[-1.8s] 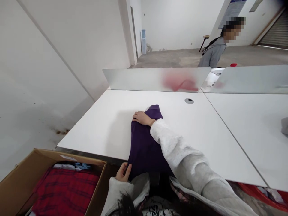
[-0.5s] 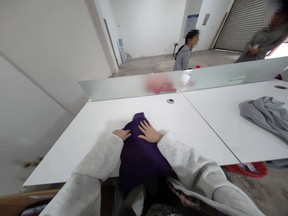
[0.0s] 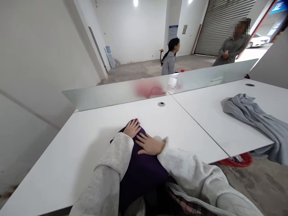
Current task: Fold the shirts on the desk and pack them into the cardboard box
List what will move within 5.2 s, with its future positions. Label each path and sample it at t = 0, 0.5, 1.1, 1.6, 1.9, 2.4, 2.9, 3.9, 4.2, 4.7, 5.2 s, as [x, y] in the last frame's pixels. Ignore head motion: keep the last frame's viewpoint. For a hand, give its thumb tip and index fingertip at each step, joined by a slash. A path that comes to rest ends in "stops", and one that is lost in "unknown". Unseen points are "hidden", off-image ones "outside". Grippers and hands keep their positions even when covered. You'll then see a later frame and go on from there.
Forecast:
purple collared shirt: [139, 162] [136, 157] [134, 154] [136, 143] [135, 146] [138, 144] [136, 145] outside hidden outside outside
left hand: [140, 128]/[140, 123] [138, 131]/[135, 123] [137, 194]/[133, 173] [127, 173]/[135, 155] [122, 154]/[121, 147] [126, 128]/[125, 127] [126, 127]/[126, 126] outside unknown
right hand: [137, 156]/[134, 142] [147, 183]/[139, 161] [158, 186]/[144, 169] [157, 165]/[146, 154] [151, 142]/[148, 135] [141, 120]/[144, 121] [139, 121]/[139, 122] [66, 145]/[65, 132] outside outside outside

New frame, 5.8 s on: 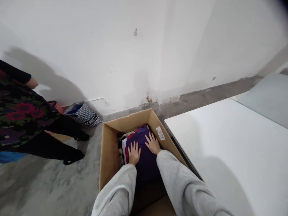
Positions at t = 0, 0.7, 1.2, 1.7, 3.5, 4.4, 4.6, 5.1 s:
purple collared shirt: [144, 153] [182, 185] hidden hidden hidden hidden hidden hidden
left hand: [140, 148]/[138, 142] [235, 175]/[233, 171] unknown
right hand: [146, 143]/[146, 135] [254, 158]/[243, 151] unknown

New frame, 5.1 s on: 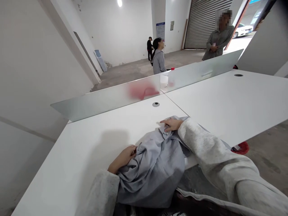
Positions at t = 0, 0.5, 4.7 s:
light gray button-up shirt: [154, 165] [147, 157] [126, 181]
left hand: [138, 152]/[138, 154] [104, 125]/[102, 125] unknown
right hand: [165, 130]/[162, 126] [165, 104]/[159, 97] [147, 57]/[145, 61]

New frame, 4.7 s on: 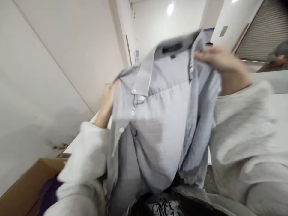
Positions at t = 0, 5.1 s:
light gray button-up shirt: [160, 123] [157, 131]

